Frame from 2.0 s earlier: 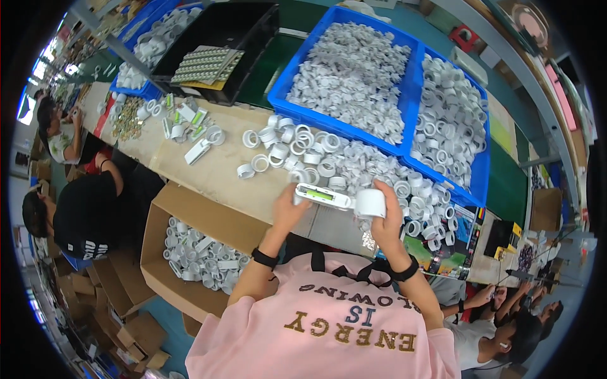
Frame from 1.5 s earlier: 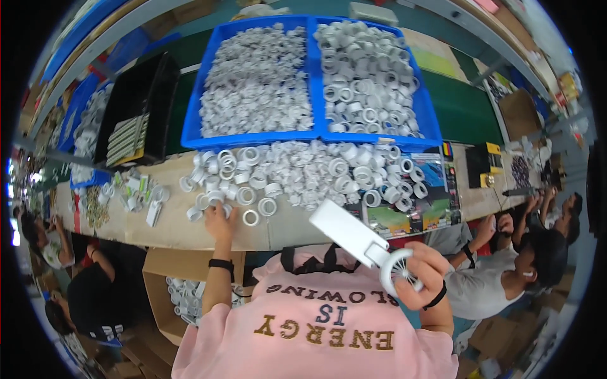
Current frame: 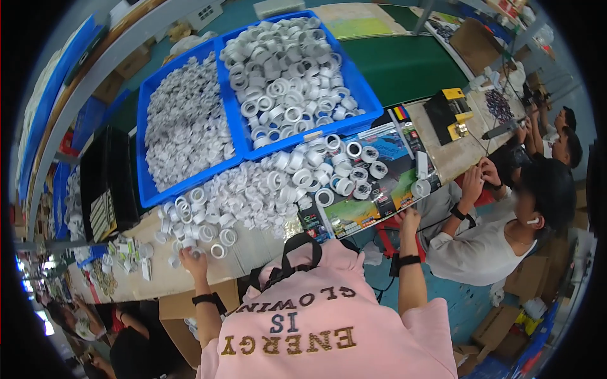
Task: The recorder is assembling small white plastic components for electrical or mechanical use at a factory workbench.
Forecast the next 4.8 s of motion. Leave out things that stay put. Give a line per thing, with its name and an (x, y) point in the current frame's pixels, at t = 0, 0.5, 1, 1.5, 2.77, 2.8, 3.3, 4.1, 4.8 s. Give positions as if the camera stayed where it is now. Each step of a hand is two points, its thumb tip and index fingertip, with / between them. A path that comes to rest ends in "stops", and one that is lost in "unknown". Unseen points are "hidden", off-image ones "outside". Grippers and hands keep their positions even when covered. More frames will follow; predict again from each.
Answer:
white round fan grille: (193, 252) (185, 248) (183, 278) stops
white wired motor housing: hidden (373, 192) (348, 178) (301, 204) (244, 260) (245, 258) (250, 249) (236, 255) (234, 277)
white plastic cover ring: hidden hidden hidden hidden hidden hidden (307, 177) (262, 245) (259, 267)
left hand: (201, 255)/(188, 247) (197, 248)/(186, 243) (287, 237)/(285, 223) (282, 235)/(282, 227) (237, 235)/(263, 219) (239, 236)/(261, 219) (255, 247)/(249, 246) (236, 239)/(251, 234) (241, 267)/(249, 254)
right hand: (409, 205)/(407, 207) (373, 201)/(378, 198) (363, 194)/(375, 183) (339, 197)/(334, 184) (265, 272)/(255, 236) (264, 271)/(256, 236) (311, 187)/(312, 177) (266, 259)/(262, 231) (265, 284)/(261, 255)

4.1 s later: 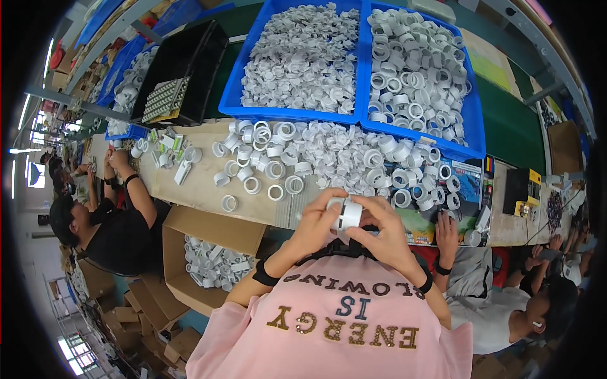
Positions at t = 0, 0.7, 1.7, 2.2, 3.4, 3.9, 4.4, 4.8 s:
white wired motor housing: (339, 214) (332, 239) (219, 200) (198, 191) (203, 190) stops
white wired motor housing: hidden hidden hidden (436, 214) (345, 209) (337, 214) (344, 213) (322, 217)
white plastic cover ring: (352, 215) (346, 236) (227, 202) hidden hidden hidden hidden hidden
small white fan blade: hidden hidden hidden hidden (317, 206) (326, 215) hidden hidden
left hand: (331, 195)/(341, 197) (333, 228)/(341, 218) (224, 197)/(213, 194) (201, 193)/(188, 192) (317, 196)/(321, 197) (329, 195)/(350, 187) (336, 196)/(352, 185) (329, 215)/(321, 208)
right hand: (349, 230)/(358, 201) (339, 255)/(353, 224) (377, 225)/(382, 215) (428, 224)/(439, 215) (344, 225)/(349, 194) (336, 231)/(345, 198) (345, 218)/(342, 203) (392, 188)/(396, 178)

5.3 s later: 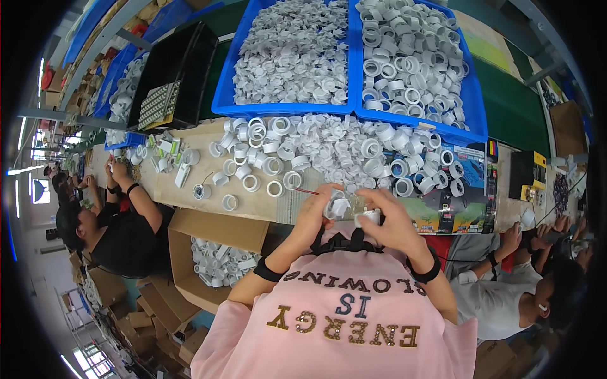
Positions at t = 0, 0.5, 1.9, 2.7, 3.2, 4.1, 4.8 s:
white wired motor housing: (337, 205) (310, 223) (287, 240) (283, 237) (279, 210) (193, 181) (195, 181)
white plastic cover ring: (368, 217) (349, 212) (341, 227) (336, 223) (302, 197) hidden hidden
left hand: (323, 186)/(342, 188) (333, 198)/(348, 205) (318, 207)/(331, 207) (316, 210)/(326, 203) (292, 190)/(313, 196) (199, 183)/(180, 186) (325, 182)/(314, 168)
right hand: (363, 220)/(362, 194) (350, 224)/(355, 195) (338, 245)/(348, 209) (333, 239)/(340, 218) (332, 226)/(337, 189) (423, 199)/(431, 188) (425, 170)/(438, 171)

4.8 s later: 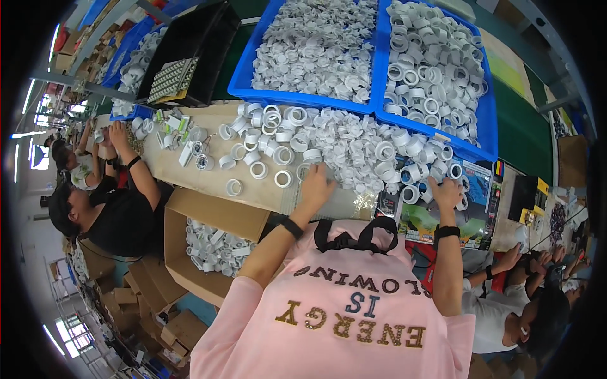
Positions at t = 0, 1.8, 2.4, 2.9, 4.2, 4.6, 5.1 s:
white wired motor housing: (440, 188) (343, 204) (341, 216) (334, 214) (337, 217) (338, 234) (336, 227)
white plastic cover ring: hidden hidden hidden (368, 190) (351, 217) (352, 234) (349, 227)
small white fan blade: hidden (330, 201) (331, 213) (338, 221) hidden hidden hidden
left hand: (332, 179)/(323, 163) (335, 177)/(349, 175) (329, 182)/(360, 184) (334, 224)/(337, 204) (331, 202)/(342, 200) (334, 220)/(343, 212) (332, 215)/(339, 210)
right hand: (431, 179)/(443, 182) (343, 223)/(352, 187) (338, 235)/(350, 196) (365, 193)/(365, 185) (340, 238)/(359, 201) (340, 253)/(360, 217) (333, 248)/(352, 209)

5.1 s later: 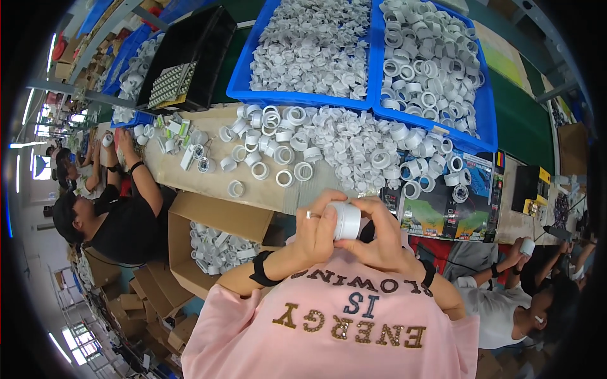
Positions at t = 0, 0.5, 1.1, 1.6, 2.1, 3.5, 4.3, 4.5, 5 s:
white wired motor housing: (338, 221) (329, 200) (329, 214) (331, 199) (200, 187) (206, 172) stops
white wired motor housing: (460, 193) (460, 193) (460, 193) (460, 193) (460, 193) (414, 188) (352, 220) (359, 217) (353, 224)
white plastic cover ring: (351, 222) (341, 198) (335, 215) (337, 195) hidden hidden hidden hidden hidden
small white fan blade: hidden hidden hidden hidden hidden (340, 181) (338, 211) (341, 213) (337, 216)
left hand: (334, 210)/(341, 206) (320, 175)/(334, 188) (316, 183)/(337, 193) (322, 185)/(328, 186) (210, 181)/(198, 184) (345, 190)/(335, 181) (343, 195)/(370, 187) (343, 195)/(374, 190) (360, 194)/(382, 203)
right hand: (336, 244)/(354, 204) (332, 227)/(352, 188) (330, 234)/(344, 204) (333, 215)/(342, 190) (410, 212)/(415, 204) (411, 198)/(419, 177) (352, 237)/(363, 198) (356, 236)/(369, 198) (353, 241)/(363, 203)

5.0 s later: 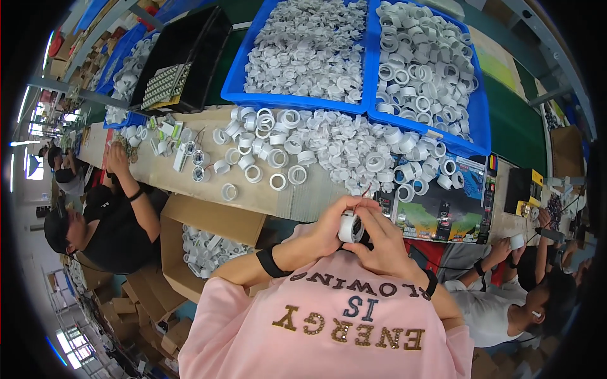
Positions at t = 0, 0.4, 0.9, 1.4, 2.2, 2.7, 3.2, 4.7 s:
white wired motor housing: (350, 227) (339, 216) (335, 208) (342, 213) (361, 209) (329, 175) (329, 187) (215, 190)
white plastic cover ring: hidden hidden (406, 170) (354, 213) (339, 183) (330, 165) (329, 180) hidden
left hand: (356, 198)/(377, 206) (337, 207)/(348, 216) (328, 190)/(344, 199) (339, 197)/(342, 200) (350, 212)/(344, 209) (314, 164)/(337, 165) (306, 165)/(326, 173) (225, 192)/(211, 190)
right hand: (349, 245)/(360, 207) (394, 190)/(401, 176) (404, 179)/(410, 176) (350, 221)/(357, 207) (368, 213)/(359, 195) (333, 190)/(336, 159) (337, 206)/(339, 177) (384, 210)/(385, 202)

